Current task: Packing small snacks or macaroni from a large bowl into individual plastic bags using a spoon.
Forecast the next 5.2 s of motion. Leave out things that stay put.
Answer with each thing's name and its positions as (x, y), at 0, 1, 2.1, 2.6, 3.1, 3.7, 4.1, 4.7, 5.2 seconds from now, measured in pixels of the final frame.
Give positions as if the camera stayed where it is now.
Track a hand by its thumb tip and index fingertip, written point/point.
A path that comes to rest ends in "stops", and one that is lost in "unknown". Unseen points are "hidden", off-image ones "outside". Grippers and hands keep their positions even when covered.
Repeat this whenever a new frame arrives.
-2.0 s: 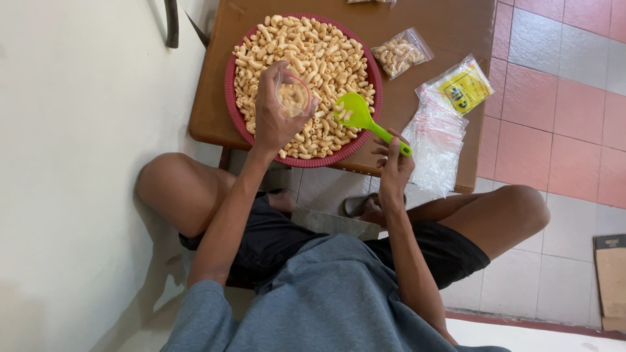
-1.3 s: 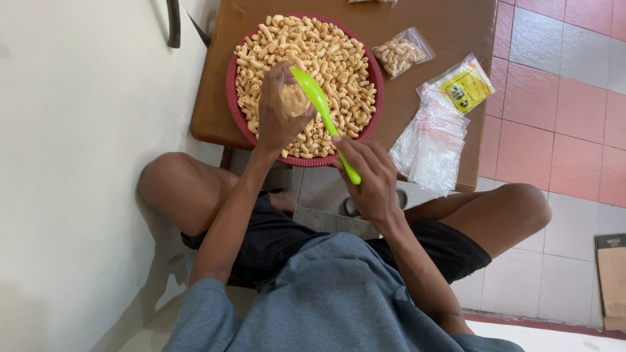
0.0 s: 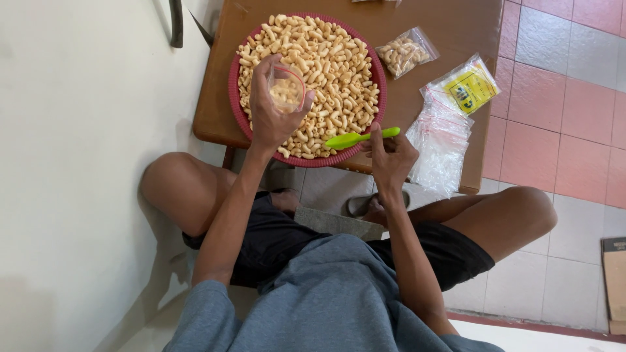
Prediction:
green plastic spoon: (356, 138) (359, 116) (364, 115) (367, 122) (381, 107) (350, 114) (367, 144) (356, 140) (354, 138)
right hand: (373, 127)/(372, 135) (374, 106)/(375, 111) (392, 115)/(383, 114) (406, 137)/(394, 130) (428, 130)/(414, 119) (370, 157)/(375, 139) (393, 149)/(392, 148) (370, 139)/(368, 139) (370, 135)/(366, 140)

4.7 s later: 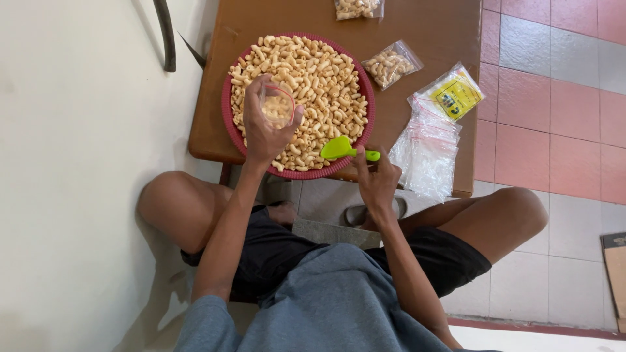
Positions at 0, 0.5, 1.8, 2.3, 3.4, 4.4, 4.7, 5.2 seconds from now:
green plastic spoon: (347, 150) (345, 148) (352, 141) (354, 140) (362, 145) (344, 148) stops
right hand: (360, 148)/(359, 148) (360, 145)/(357, 149) (365, 151)/(367, 147) (374, 149)/(371, 144) (394, 153)/(385, 151) (365, 157)/(361, 152) (372, 157)/(367, 154) (384, 155)/(373, 153)

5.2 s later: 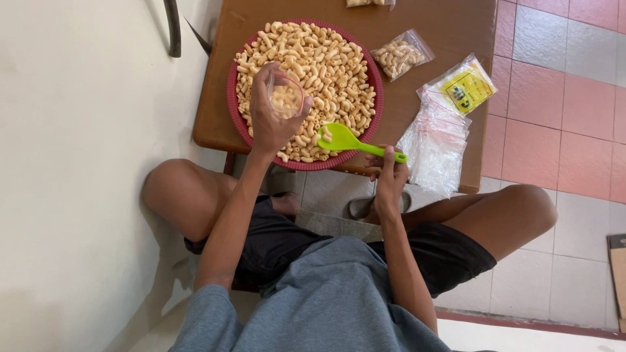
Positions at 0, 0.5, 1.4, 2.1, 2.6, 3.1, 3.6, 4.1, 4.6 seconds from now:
green plastic spoon: (354, 143) (370, 142) (363, 140) (360, 138) (362, 133) (358, 128) (350, 132) (370, 129) (362, 113)
right hand: (390, 149)/(379, 146) (401, 149)/(393, 147) (398, 145)/(388, 143) (385, 146)/(378, 143) (391, 146)/(383, 141) (387, 141)/(379, 134) (385, 144)/(375, 140) (407, 144)/(397, 139) (377, 131)/(375, 122)

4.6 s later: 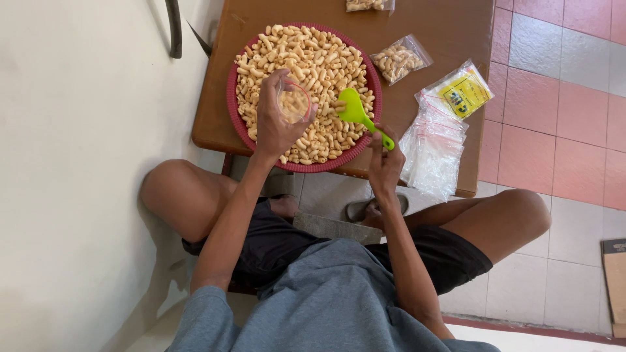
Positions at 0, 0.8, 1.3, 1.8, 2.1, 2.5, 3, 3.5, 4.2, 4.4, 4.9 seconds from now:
green plastic spoon: (363, 116) (358, 134) (351, 133) (354, 132) (368, 130) (355, 126) (352, 136) (355, 132) (360, 126) (366, 123) (327, 112)
right hand: (378, 134)/(376, 125) (390, 142)/(379, 139) (385, 143)/(375, 139) (393, 147)/(382, 141) (397, 146)/(390, 138) (382, 138)/(375, 132) (388, 143)/(375, 140) (384, 141)/(376, 136) (395, 140)/(385, 133) (407, 139)/(394, 132) (334, 160)/(337, 141)

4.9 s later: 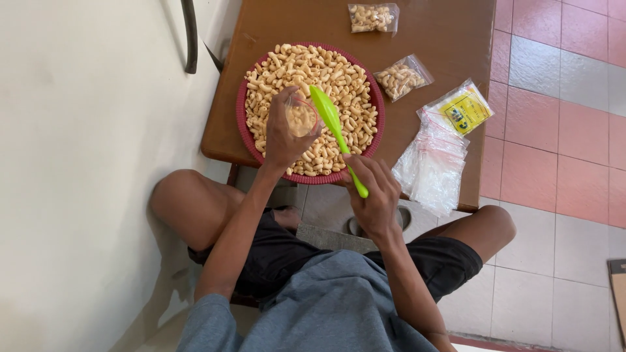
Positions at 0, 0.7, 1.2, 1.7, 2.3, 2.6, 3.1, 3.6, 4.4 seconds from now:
green plastic spoon: (334, 125) (365, 116) (363, 128) (373, 136) (384, 131) (374, 134) (367, 143) (335, 131) (390, 118)
right hand: (340, 172)/(343, 154) (364, 133)/(365, 123) (377, 141)/(374, 131) (405, 149)/(395, 144) (422, 151)/(410, 143) (413, 153)/(401, 145) (403, 159)/(393, 152) (351, 170)/(351, 149) (389, 136)/(391, 124)

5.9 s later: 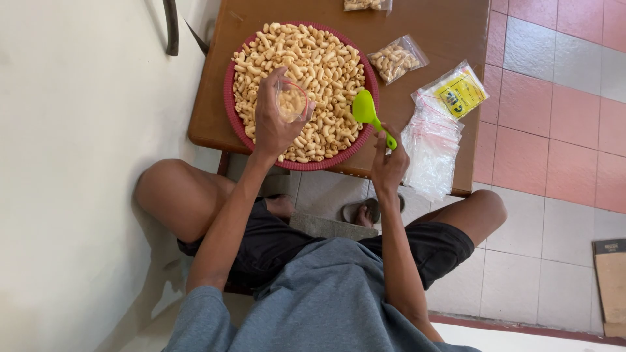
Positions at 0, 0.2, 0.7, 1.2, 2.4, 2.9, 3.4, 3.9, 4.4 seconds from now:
green plastic spoon: (373, 116) (365, 120) (366, 123) (359, 125) (371, 115) (368, 112) (375, 118) stops
right hand: (383, 133)/(381, 124) (377, 135)/(374, 125) (393, 138)/(384, 131) (393, 141)/(382, 134) (390, 133)/(387, 122) (392, 125)/(386, 118) (401, 130)/(394, 125) (387, 123)/(384, 115) (401, 128)/(393, 124)

